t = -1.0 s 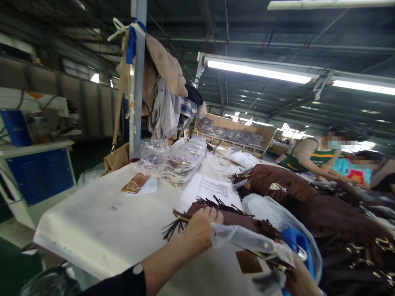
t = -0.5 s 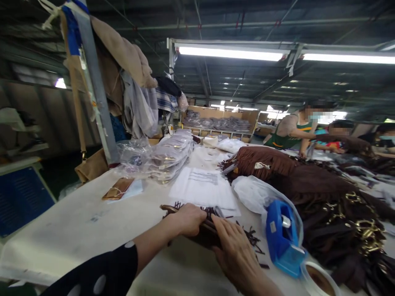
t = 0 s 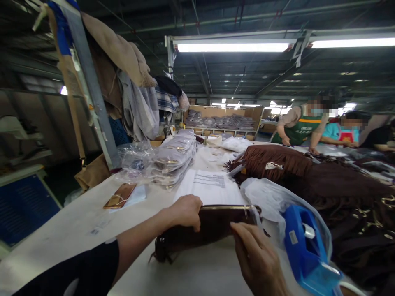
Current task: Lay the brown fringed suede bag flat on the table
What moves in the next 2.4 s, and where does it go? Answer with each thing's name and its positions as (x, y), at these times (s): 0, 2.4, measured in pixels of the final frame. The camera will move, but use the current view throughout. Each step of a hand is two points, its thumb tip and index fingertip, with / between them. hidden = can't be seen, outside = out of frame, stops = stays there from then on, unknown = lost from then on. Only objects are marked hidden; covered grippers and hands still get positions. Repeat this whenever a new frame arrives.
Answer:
left hand: (197, 230)/(198, 218) (178, 196)/(180, 195)
right hand: (238, 239)/(229, 225) (261, 212)/(262, 218)

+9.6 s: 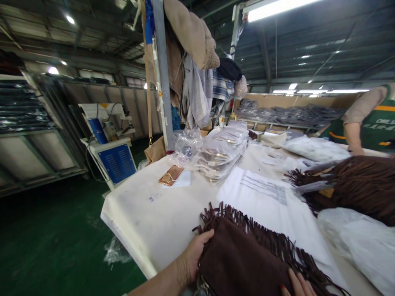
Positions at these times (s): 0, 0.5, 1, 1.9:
brown fringed suede bag: (247, 261) (250, 264) (261, 274) (265, 293)
left hand: (215, 232)/(227, 242) (221, 227)/(221, 221) (231, 261)/(238, 233) (210, 226)/(206, 227)

